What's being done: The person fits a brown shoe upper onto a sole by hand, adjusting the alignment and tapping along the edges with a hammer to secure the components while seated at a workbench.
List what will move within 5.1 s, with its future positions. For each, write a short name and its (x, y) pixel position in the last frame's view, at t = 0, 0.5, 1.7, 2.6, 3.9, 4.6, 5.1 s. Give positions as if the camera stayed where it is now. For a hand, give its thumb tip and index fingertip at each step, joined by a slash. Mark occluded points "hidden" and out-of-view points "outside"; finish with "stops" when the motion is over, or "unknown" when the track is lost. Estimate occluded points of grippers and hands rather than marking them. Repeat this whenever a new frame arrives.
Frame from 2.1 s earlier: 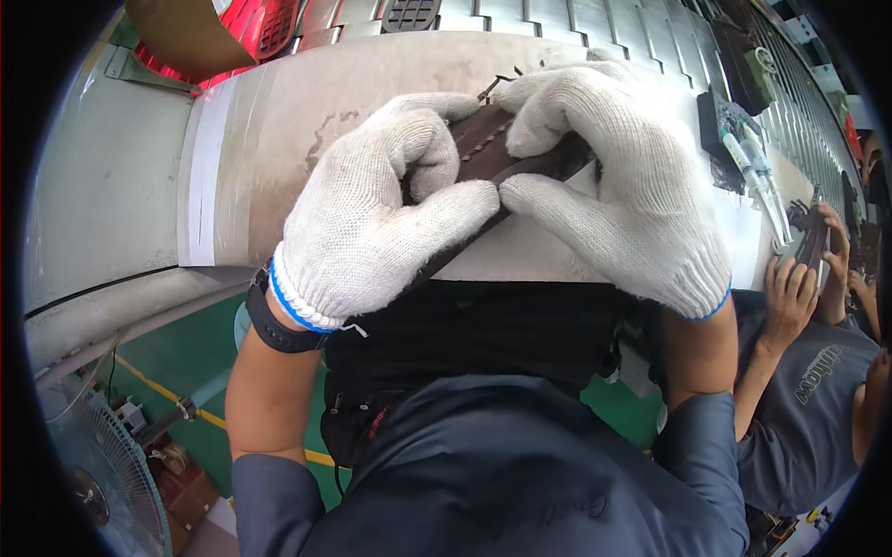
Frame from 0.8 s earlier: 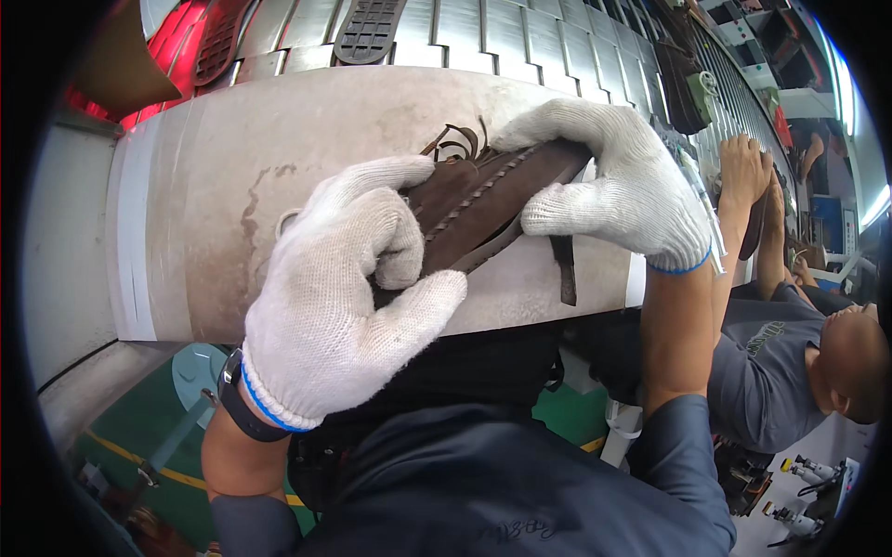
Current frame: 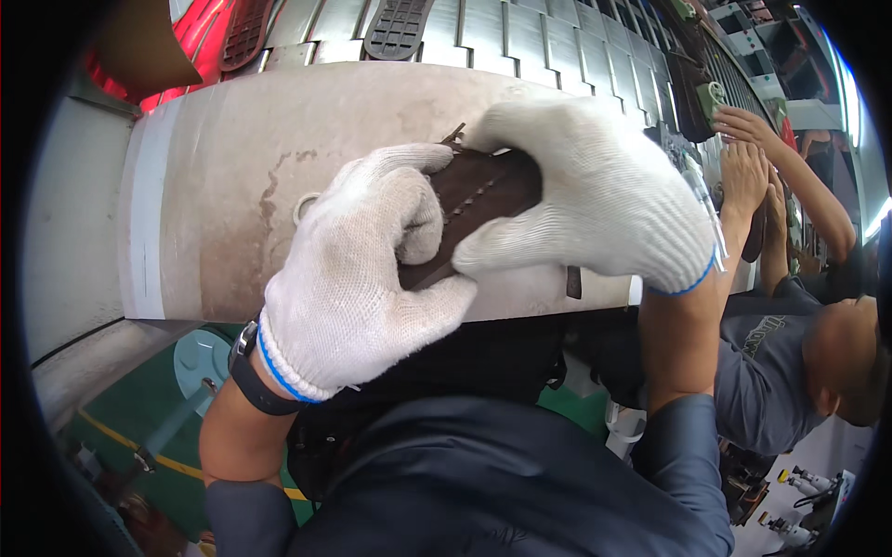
brown leather shoe with sole: (471, 209) (470, 220) (503, 236) (494, 247) (493, 292) (617, 330) (581, 422)
cobbler's hammer: (573, 281) (573, 215) (610, 347) (597, 378) (635, 321) (720, 361) (716, 440)
left hand: (439, 273)/(399, 241) (479, 279)/(432, 133) (469, 240)/(466, 155) (488, 231)/(455, 155) (422, 342)/(511, 216) (580, 355)/(713, 241) (567, 392)/(657, 373)
right hand: (489, 236)/(494, 141) (594, 221)/(588, 175) (546, 346)/(559, 278) (523, 375)/(528, 338) (619, 316)/(608, 274) (754, 398)/(723, 313) (700, 495)/(713, 414)

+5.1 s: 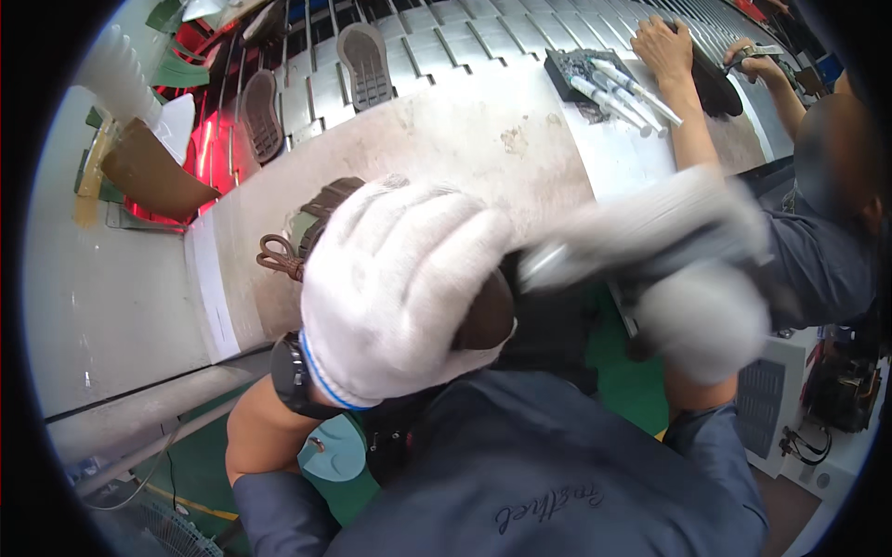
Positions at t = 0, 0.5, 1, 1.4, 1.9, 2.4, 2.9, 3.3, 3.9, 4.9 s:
brown leather shoe with sole: (477, 299) (399, 274) (393, 260) (395, 268) (360, 247) (371, 249) (275, 220) (292, 242) (354, 283) (400, 312)
cobbler's hammer: (648, 272) (594, 303) (558, 269) (481, 194) (415, 166) (395, 141) (468, 148) (505, 208) (529, 161) (461, 164)
left hand: (482, 287)/(491, 221) (426, 336)/(414, 217) (442, 335)/(429, 229) (428, 330)/(363, 193) (398, 317)/(291, 182) (368, 262)/(280, 193) (347, 273)/(223, 133) (369, 293)/(234, 151) (426, 363)/(318, 280) (489, 419)/(455, 409)
right hand: (621, 337)/(584, 232) (559, 311)/(537, 272) (483, 297)/(489, 255) (412, 234)/(397, 207) (352, 166)/(368, 167) (342, 112)/(345, 136) (468, 84)/(419, 98) (578, 170)/(442, 99) (433, 203)/(408, 139) (484, 384)/(429, 287)

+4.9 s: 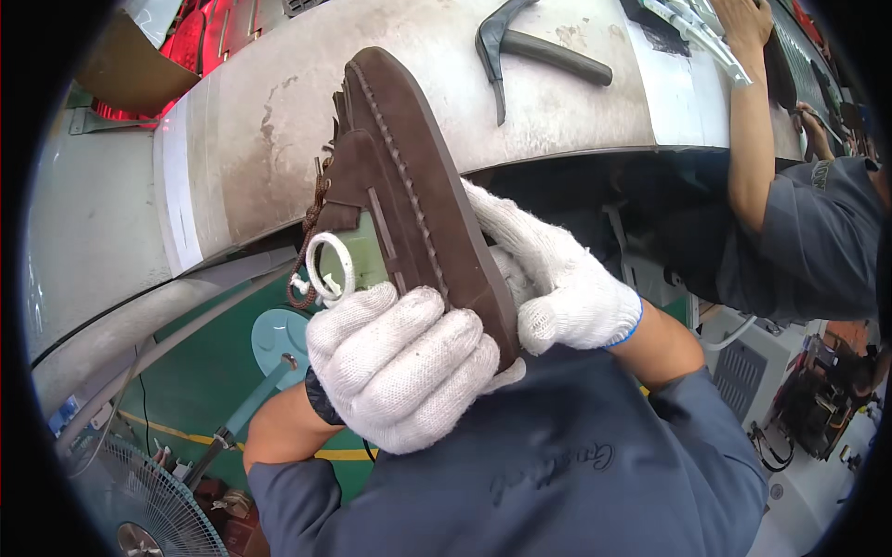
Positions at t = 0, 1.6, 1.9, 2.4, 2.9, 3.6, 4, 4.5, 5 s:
brown leather shoe with sole: (411, 209) outside outside stops
brown rubber sole: outside outside outside hidden outside (490, 84) (457, 81) (465, 79) (507, 58)
brown shoe upper on green last: hidden hidden hidden hidden hidden (94, 140) (219, 168) (110, 128) (120, 107)
left hand: (503, 361)/(476, 349) outside (354, 17)/outside (361, 37)/outside (356, 39)/(342, 9) (363, 203)/(399, 159) (394, 240)/(421, 218) unknown
right hand: (533, 322)/(448, 184) outside outside outside outside (454, 43)/(439, 57) (450, 36)/(428, 33) (488, 15)/(452, 12) (516, 35)/(475, 7)

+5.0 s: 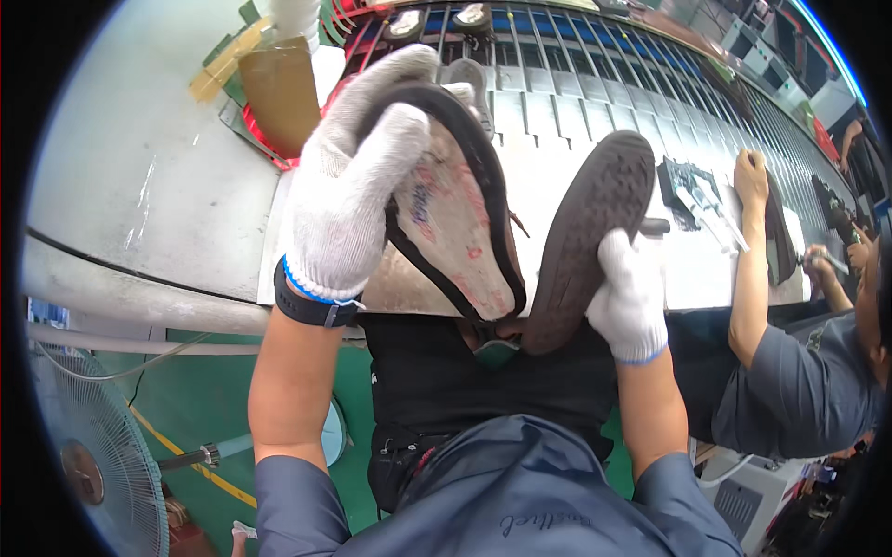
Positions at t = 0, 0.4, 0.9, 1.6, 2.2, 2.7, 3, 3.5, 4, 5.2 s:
brown rubber sole: (585, 240) (495, 242) (493, 240) (502, 234) (551, 203) (560, 190) (559, 191) (562, 190) (556, 180) (359, 321)
brown shoe upper on green last: (449, 209) (432, 128) (361, 144) (432, 152) (484, 198) (497, 191) (493, 196) (496, 204) (483, 194) (285, 254)
left hand: (416, 106)/(425, 59) (443, 134)/(488, 84) (538, 353)/(520, 114) (570, 293)/(532, 124) (490, 49)/(537, 66) (473, 40)/(535, 50) (510, 45)/(556, 57) (522, 65)/(550, 49) (540, 138)/(534, 47) (340, 354)/(324, 252)
right hand: (596, 229)/(573, 197) (503, 295)/(477, 251) (508, 303)/(485, 264) (513, 303)/(490, 269) (576, 202)/(525, 167) (587, 179)/(535, 137) (584, 183)/(539, 142) (579, 176)/(544, 139) (568, 176)/(539, 142) (439, 349)/(449, 316)

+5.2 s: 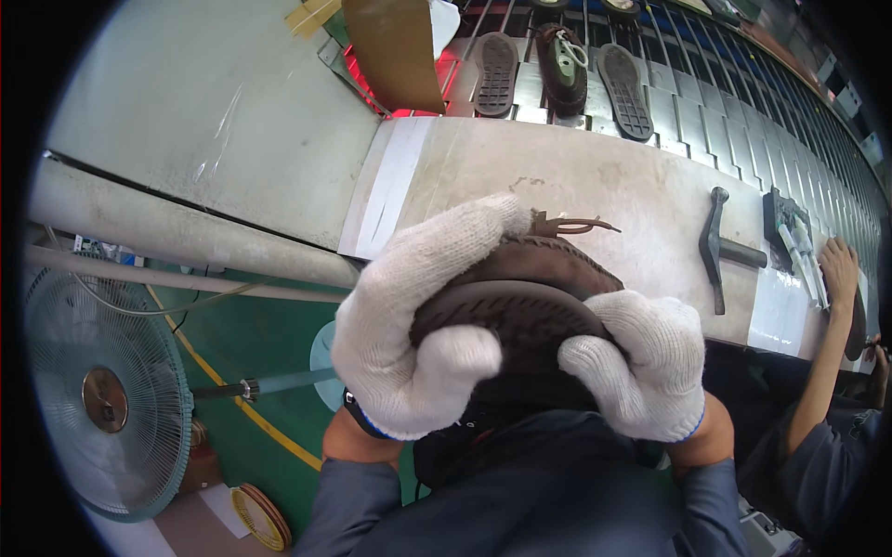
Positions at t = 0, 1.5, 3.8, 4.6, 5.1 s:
brown rubber sole: (513, 327) (553, 294) (649, 187) (650, 193) (629, 173)
brown shoe upper on green last: (530, 265) (572, 247) (612, 145) (620, 155) (581, 176)
left hand: (483, 364)/(460, 227) (518, 295)/(516, 271) (648, 286)/(639, 55) (659, 273)/(649, 80) outside/(597, 49)
right hand: (550, 351)/(569, 319) (601, 297)/(605, 275) (589, 266)/(672, 177) (599, 276)/(665, 182) (623, 188)/(624, 88)

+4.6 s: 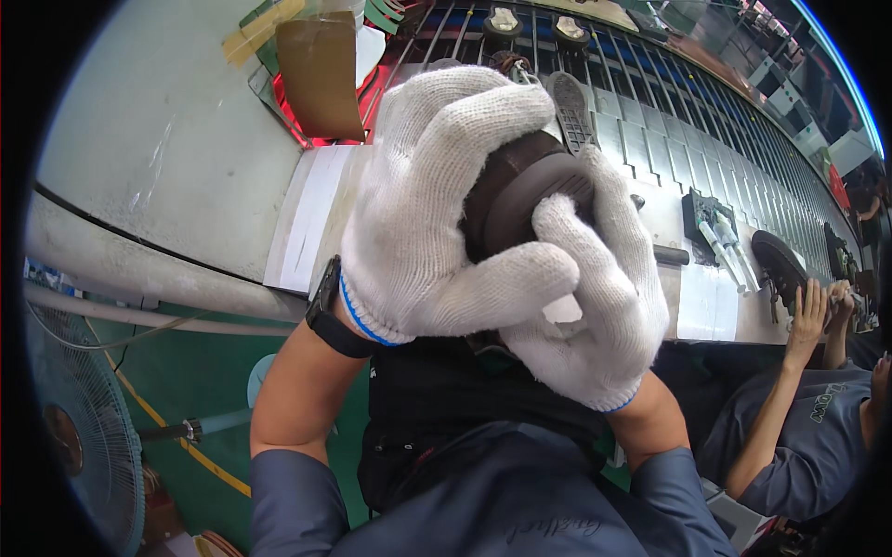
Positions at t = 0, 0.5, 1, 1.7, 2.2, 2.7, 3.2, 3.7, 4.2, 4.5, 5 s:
brown rubber sole: (537, 202) (522, 187) (510, 172) (531, 196) (460, 275) (462, 309) (452, 322) (485, 314) (491, 306) (489, 306) (500, 292)
brown shoe upper on green last: (505, 170) (474, 193) (466, 188) (482, 167) (446, 250) (473, 245) (439, 285) (474, 279) (480, 274) stops
left hand: (551, 276)/(531, 96) (447, 25)/(494, 72) (439, 27)/(485, 72) (533, 221)/(492, 80) (469, 327)/(436, 191) (474, 339)/(449, 244) (409, 352)/(393, 287) (456, 330)/(451, 278) (471, 324)/(461, 289) (473, 320)/(457, 280) (468, 307)/(463, 282)
right hand: (500, 287)/(547, 189) (519, 201)/(514, 106) (505, 181)/(485, 100) (552, 234)/(569, 148) (496, 282)/(495, 222) (483, 313)/(485, 262) (493, 316)/(497, 270) (517, 303)/(514, 271) (505, 304)/(507, 271) (510, 310)/(511, 274) (503, 302)/(504, 269)

